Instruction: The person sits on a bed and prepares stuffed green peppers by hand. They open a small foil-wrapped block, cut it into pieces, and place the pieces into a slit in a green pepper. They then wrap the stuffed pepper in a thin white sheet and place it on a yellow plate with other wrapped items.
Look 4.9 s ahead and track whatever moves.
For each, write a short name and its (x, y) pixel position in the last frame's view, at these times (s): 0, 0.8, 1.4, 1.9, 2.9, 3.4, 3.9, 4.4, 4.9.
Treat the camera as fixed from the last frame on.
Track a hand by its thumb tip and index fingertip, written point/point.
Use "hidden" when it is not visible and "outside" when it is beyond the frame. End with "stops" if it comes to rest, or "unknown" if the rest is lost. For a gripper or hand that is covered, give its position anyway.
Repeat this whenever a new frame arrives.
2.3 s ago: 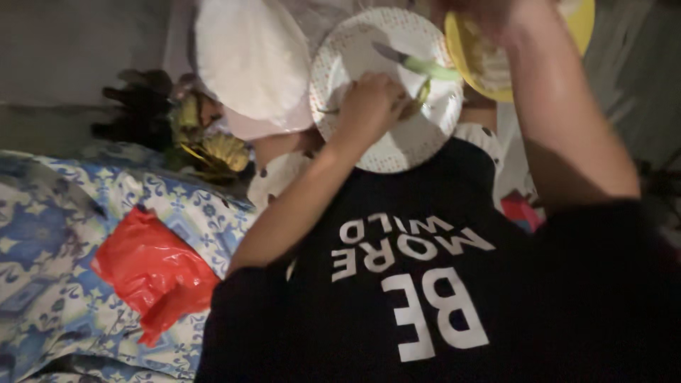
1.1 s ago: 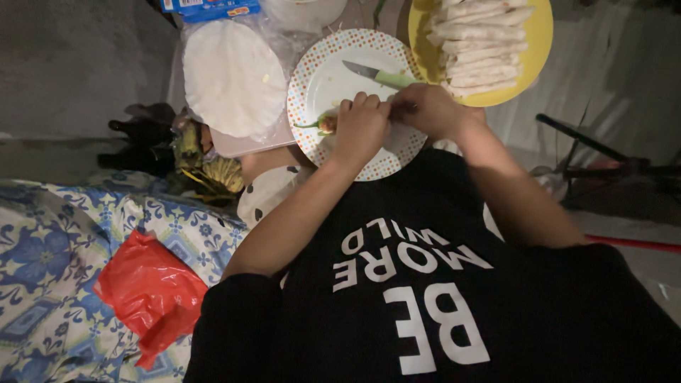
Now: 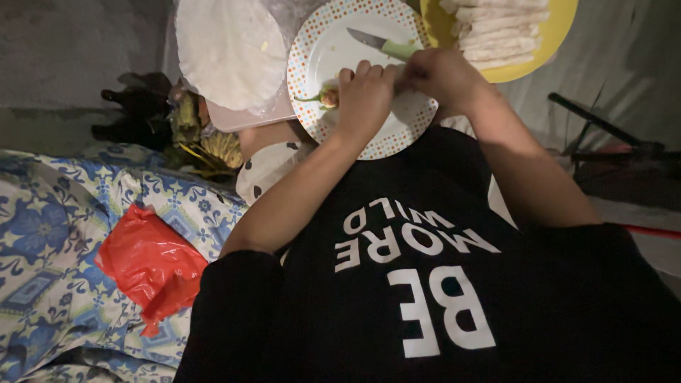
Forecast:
stuffed green pepper: (356, 97) (357, 98) (363, 100) (370, 102) (352, 70) (359, 73) (357, 70) stops
left hand: (386, 86)/(389, 80) (390, 95)/(392, 85) (347, 86)/(347, 70) (363, 101)/(367, 87) (382, 84)/(382, 81) (394, 89)/(393, 78) (395, 85)/(392, 81) (398, 85)/(401, 80) (396, 84)/(400, 81)
right hand: (410, 86)/(410, 79) (414, 79)/(409, 75) (415, 80)/(407, 71) (414, 78)/(409, 68) (409, 83)/(402, 79) (407, 86)/(405, 75) (405, 1)/outside outside outside

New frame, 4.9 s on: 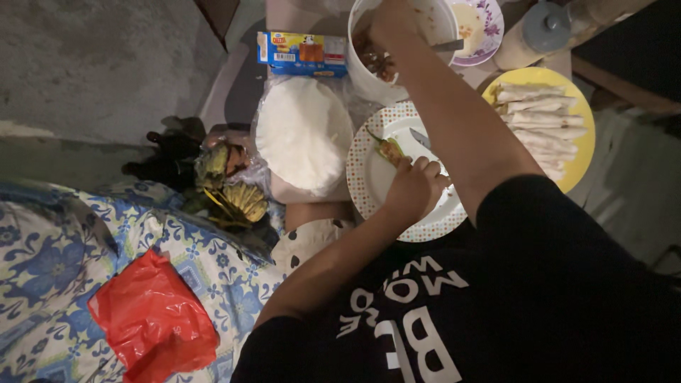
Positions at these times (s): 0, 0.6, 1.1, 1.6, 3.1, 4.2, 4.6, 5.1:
stuffed green pepper: (404, 165) (411, 169) (413, 172) (419, 171) (425, 188) (408, 170) (402, 182) (400, 190)
clear plastic bag: (345, 100) (345, 100) (345, 100) (345, 100) (345, 100) (285, 145) (269, 157) (260, 155)
left hand: (438, 187)/(441, 184) (444, 187)/(436, 185) (452, 194)/(457, 188) (446, 190)/(453, 186) (432, 179)/(431, 171) (329, 148)/(323, 133) (264, 139)/(241, 131) (245, 134)/(240, 133)

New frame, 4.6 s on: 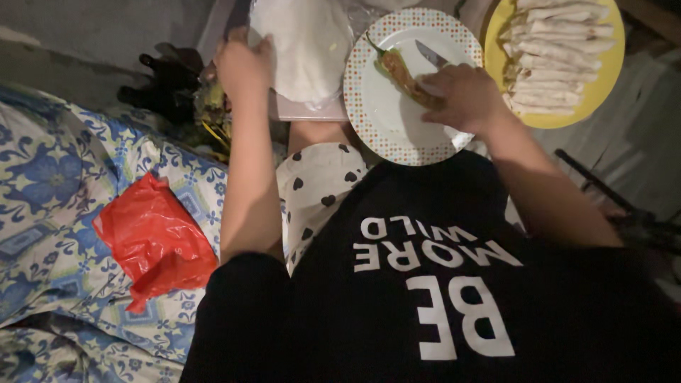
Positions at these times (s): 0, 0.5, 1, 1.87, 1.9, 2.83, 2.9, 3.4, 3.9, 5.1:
stuffed green pepper: (410, 86) (407, 94) (424, 83) (425, 84) (425, 85) (442, 81) (442, 81) (442, 81) (442, 81) (449, 63)
thin white spring roll wrapper: (303, 45) (300, 49) (295, 60) (302, 63) (304, 65) (310, 52) (307, 51) outside (475, 79) (390, 119)
clear plastic bag: (275, 69) (264, 67) (265, 71) (279, 60) (280, 59) (288, 32) (286, 35) (305, 29) (267, 67) (267, 67)
left hand: (269, 43)/(245, 32) (250, 36)/(244, 35) (257, 14)/(252, 19) (277, 18)/(263, 4) (289, 20)/(265, 0) (275, 38)/(284, 26) (277, 40)/(288, 26) (284, 51)/(284, 27) (304, 29)/outside (343, 97)/(348, 83)
right hand: (422, 118)/(423, 77) (423, 116)/(431, 103) (433, 108)/(441, 94) (434, 109)/(441, 95) (434, 109)/(442, 96) (316, 45)/(306, 39) (315, 42)/(311, 38) outside (509, 47)/(507, 37) (452, 92)/(460, 75)

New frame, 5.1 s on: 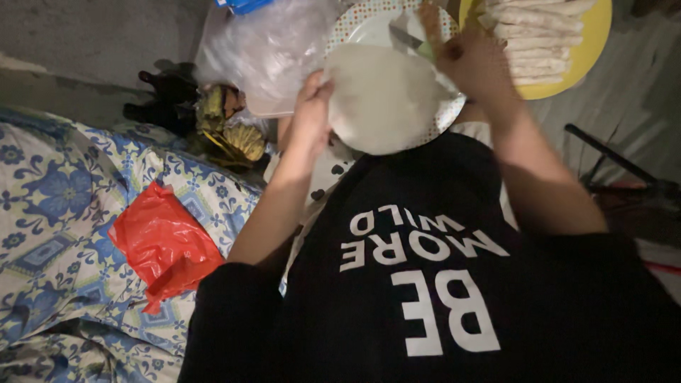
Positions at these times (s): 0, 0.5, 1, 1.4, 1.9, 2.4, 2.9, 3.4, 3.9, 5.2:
stuffed green pepper: (436, 37) (346, 79) (344, 88) (348, 89) (351, 91) (352, 85) (359, 92) stops
thin white spring roll wrapper: (381, 98) (368, 101) (367, 90) (371, 85) (370, 84) (371, 76) stops
left hand: (334, 81)/(338, 66) (327, 91)/(323, 77) (322, 85)/(318, 74) (320, 85)/(313, 71) (319, 79)/(313, 69) (328, 79)/(326, 71) (350, 74)/(348, 68) (348, 73)/(351, 73) (371, 108)/(371, 102) (341, 90)/(349, 80)
right hand: (442, 68)/(450, 50) (360, 100)/(360, 83) (374, 85)/(377, 69) (379, 113)/(380, 93) (374, 120)/(381, 100) (385, 103)/(394, 93) (389, 95)/(398, 89) (394, 89)/(399, 82) (394, 116)/(402, 96) (384, 113)/(381, 98)

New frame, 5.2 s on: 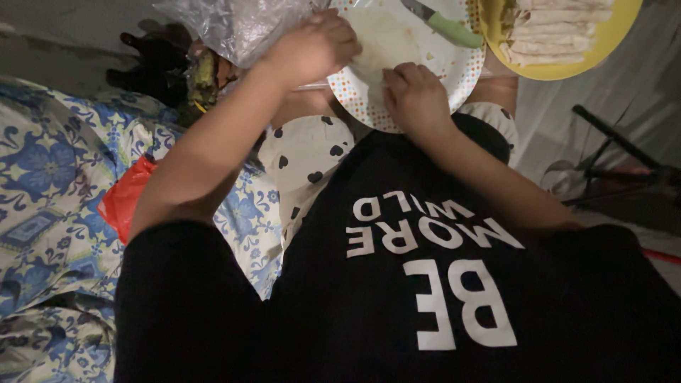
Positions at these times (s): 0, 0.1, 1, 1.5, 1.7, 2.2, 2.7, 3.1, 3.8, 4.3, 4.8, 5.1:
left hand: (341, 64)/(351, 53) (341, 63)/(350, 48) (335, 59)/(345, 50) (367, 66)/(371, 56) (361, 73)/(367, 62) (361, 71)/(373, 62) (362, 73)/(369, 63) (344, 64)/(357, 54) (349, 54)/(349, 49) (374, 73)/(383, 66) (378, 86)/(387, 69) (384, 91)/(398, 74)
right hand: (388, 92)/(386, 75) (388, 91)/(385, 73) (381, 96)/(380, 67) (386, 78)/(384, 62) (395, 52)/(403, 31) (397, 23)/(404, 19) (386, 88)/(389, 68) (389, 85)/(390, 71) (393, 78)/(399, 71) (403, 71)/(404, 68) (419, 81)/(424, 74) (404, 66)/(412, 62)

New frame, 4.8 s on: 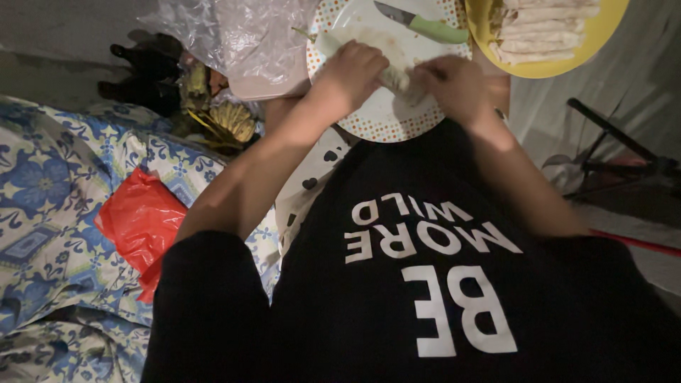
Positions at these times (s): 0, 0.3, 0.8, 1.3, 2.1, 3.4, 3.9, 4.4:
stuffed green pepper: (364, 64) (361, 65) (357, 65) (358, 65) (358, 67) (366, 49) (362, 44) (374, 49)
thin white spring roll wrapper: (375, 60) (370, 55) (366, 55) (367, 56) (369, 59) (379, 45) (373, 43) (382, 48)
left hand: (376, 82)/(384, 64) (381, 88)/(395, 70) (383, 94)/(389, 70) (387, 92)/(390, 72) (386, 81)/(385, 71) (371, 63)/(377, 50) (360, 67)/(371, 48) (362, 56)/(374, 45)
right hand: (417, 76)/(421, 68) (401, 61)/(409, 56) (401, 62)/(410, 56) (395, 100)/(408, 88) (400, 93)/(406, 83) outside outside unknown

